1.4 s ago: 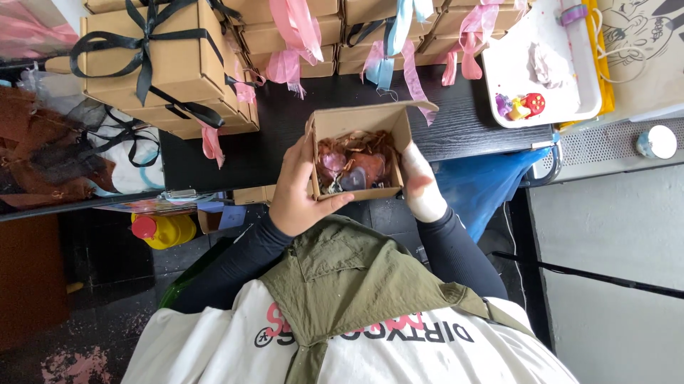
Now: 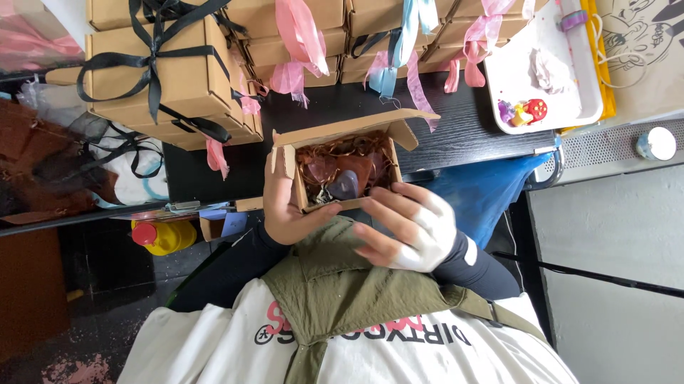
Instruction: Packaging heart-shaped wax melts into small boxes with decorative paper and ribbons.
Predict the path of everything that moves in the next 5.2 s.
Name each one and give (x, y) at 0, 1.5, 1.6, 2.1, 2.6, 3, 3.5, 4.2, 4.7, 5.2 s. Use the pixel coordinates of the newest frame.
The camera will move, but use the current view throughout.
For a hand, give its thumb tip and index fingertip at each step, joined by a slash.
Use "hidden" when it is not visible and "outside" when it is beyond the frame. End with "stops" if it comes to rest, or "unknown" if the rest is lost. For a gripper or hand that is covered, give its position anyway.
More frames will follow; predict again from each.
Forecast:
small cardboard box: (344, 165) (359, 185) (358, 180) (343, 195) (337, 161) (337, 145) (349, 124) stops
light blue ribbon: hidden hidden hidden hidden hidden hidden (193, 205) (224, 201) (187, 218) (264, 232)
left hand: (338, 208)/(284, 137) (344, 212)/(320, 166) (342, 210)/(315, 155) (320, 205)/(303, 165) (318, 187)/(328, 178) (299, 189)/(293, 169) (182, 202)/(171, 212) (162, 202)/(161, 207) (171, 232)/(168, 233) (252, 246)/(239, 252)
right hand: (363, 240)/(365, 223) (407, 205)/(401, 150) (405, 200)/(416, 128) (379, 220)/(393, 168) (369, 184)/(352, 172) (347, 198)/(346, 156) (360, 157)/(364, 136) (361, 148)/(362, 137) (362, 146)/(363, 139) (301, 248)/(291, 223)

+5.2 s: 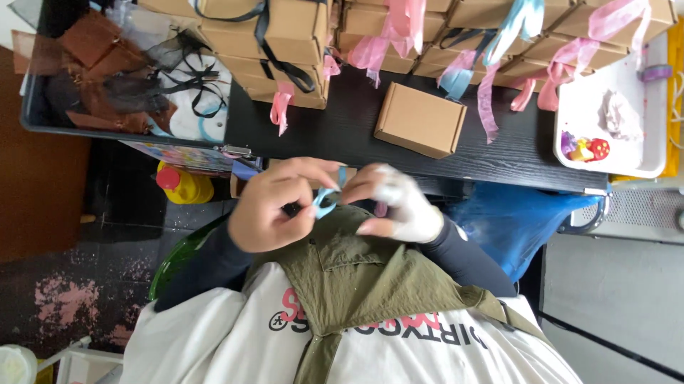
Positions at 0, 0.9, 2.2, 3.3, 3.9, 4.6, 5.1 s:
small cardboard box: (420, 121) (420, 121) (424, 119) (384, 164) (397, 144) (398, 112) (399, 150)
light blue ribbon: (325, 198) (413, 210) (355, 191) (430, 169) (463, 153) (454, 201) (473, 147)
left hand: (312, 209)/(299, 211) (403, 217)/(395, 199) (335, 181)/(349, 175) (367, 143)/(376, 104) (396, 130)/(367, 78) (487, 180)/(516, 89) (394, 190)/(444, 105)
right hand: (354, 224)/(350, 197) (405, 209)/(408, 208) (421, 155)/(455, 93) (444, 167)/(441, 185) (480, 145)/(481, 162) (432, 150)/(430, 148) (499, 128)/(466, 125)

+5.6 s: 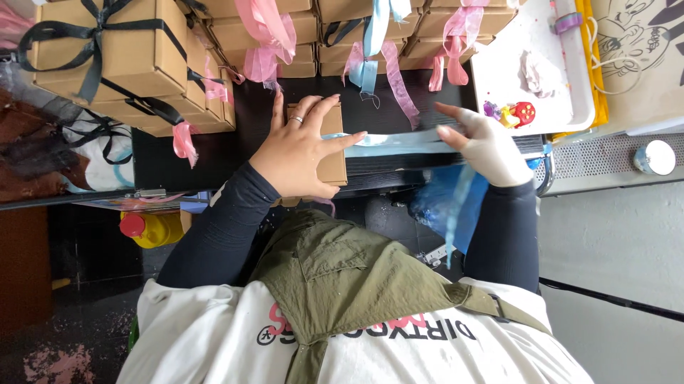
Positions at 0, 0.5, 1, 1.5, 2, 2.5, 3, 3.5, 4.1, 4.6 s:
small cardboard box: (326, 149) (323, 122) (330, 142) (339, 157) (340, 153) (352, 145) (354, 163) (376, 182) (378, 143) (340, 169)
light blue ribbon: (406, 143) (372, 145) (319, 173) (323, 166) (336, 145) (345, 152) (348, 166) (378, 185) (378, 149) (340, 180)
left hand: (332, 193)/(361, 139) (357, 176)/(364, 125) (348, 133)/(354, 97) (349, 135)/(336, 88) (336, 134)/(337, 95) (334, 140)/(327, 104) (313, 166)/(322, 119) (316, 194)/(316, 193) (355, 203)/(365, 198) (319, 180)/(308, 149)
right hand: (440, 130)/(438, 104) (349, 194)/(336, 147) (358, 148)/(367, 146) (352, 122)/(347, 99) (373, 116)/(367, 102) (374, 158)/(375, 160) (385, 172)/(381, 194) (420, 177)/(434, 202) (410, 163)/(386, 156) (381, 177)/(374, 188)

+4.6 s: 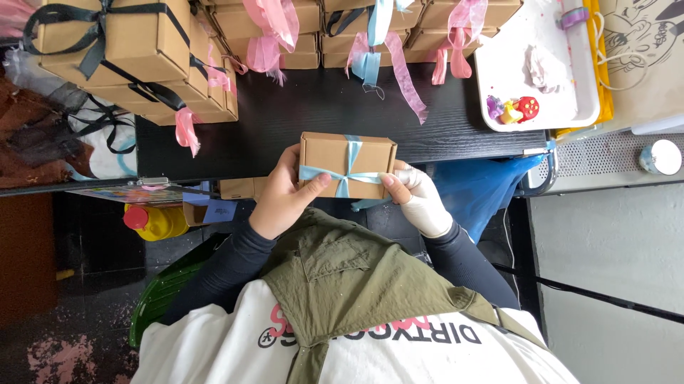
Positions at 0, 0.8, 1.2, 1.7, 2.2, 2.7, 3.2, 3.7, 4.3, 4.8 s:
small cardboard box: (346, 166) (341, 136) (346, 132) (352, 133) (334, 126) (346, 127) (355, 125) (360, 112) (364, 122) (342, 122)
light blue ribbon: (346, 177) (344, 138) (356, 130) (344, 120) (342, 120) (352, 119) (355, 119) (361, 99) (359, 125) (344, 128)
left hand: (325, 176)/(315, 146) (327, 141)/(291, 99) (352, 157)/(346, 143) (326, 140)/(320, 112) (344, 136)/(334, 126) (351, 130)/(338, 125) (353, 118)/(341, 120) (357, 114)/(349, 116) (365, 128)/(346, 124) (338, 142)/(324, 96)
right hand: (387, 176)/(380, 186) (378, 120)/(377, 136) (385, 109)/(374, 123) (385, 104)/(371, 126) (378, 104)/(366, 129) (373, 106)/(371, 133) (386, 101)/(406, 90) (356, 138)/(360, 117) (401, 164)/(409, 163) (371, 128)/(384, 125)

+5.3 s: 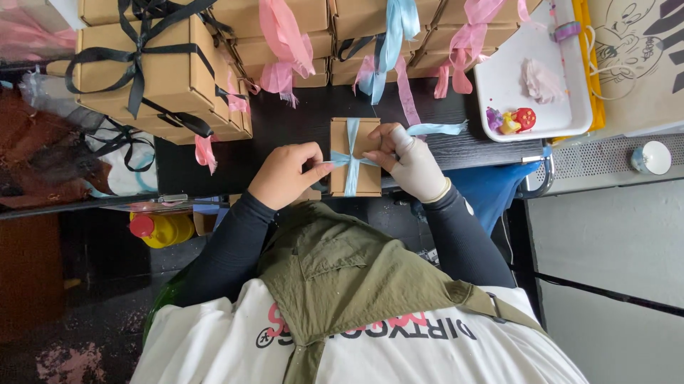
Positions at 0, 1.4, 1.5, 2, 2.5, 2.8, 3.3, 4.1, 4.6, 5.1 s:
small cardboard box: (355, 157) (355, 157) (355, 157) (355, 157) (355, 157) (355, 157) (355, 157) (363, 156) (386, 157) (434, 99)
light blue ribbon: (353, 160) (355, 160) (354, 165) (365, 165) (354, 163) (353, 160) (358, 159) (359, 161) (394, 163) (450, 95)
left hand: (332, 166)/(314, 169) (346, 160)/(340, 155) (343, 159)/(333, 156) (350, 168)/(364, 156) (344, 159)/(355, 148) (352, 156)/(354, 153) (357, 161)/(351, 129) (322, 178)/(314, 173) (336, 192)/(340, 182) (305, 180)/(307, 175)
right hand: (369, 157)/(374, 138) (374, 167)/(370, 157) (369, 159)/(376, 147) (400, 145)/(399, 156) (348, 192)/(357, 184) (371, 159)/(379, 155) (361, 172)/(368, 153) (384, 153)/(394, 150) (401, 192)/(389, 153) (458, 129)/(445, 92)

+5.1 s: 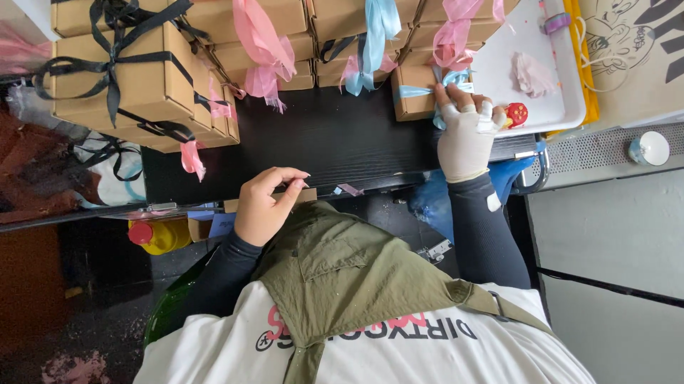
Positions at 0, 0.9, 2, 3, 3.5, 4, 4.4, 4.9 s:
small cardboard box: hidden hidden (356, 198) (354, 181) (339, 112) (329, 118) stops
blue plastic bag: (500, 181) (500, 181) (500, 181) (500, 181) (500, 181) (462, 190) (477, 184) (462, 177)
left hand: (299, 178)/(302, 174) (212, 237)/(212, 231) (278, 214)/(280, 209) (300, 199)/(311, 176) (320, 132)/(299, 103) (375, 232)/(376, 226) (396, 204)/(395, 182) (387, 207)/(397, 186)
right hand: (453, 122)/(439, 85) (312, 210)/(309, 207) (367, 194)/(365, 191) (458, 216)/(443, 229) (471, 175)/(511, 174) (427, 177)/(416, 177) (418, 172)/(407, 174) (377, 197)/(379, 191)

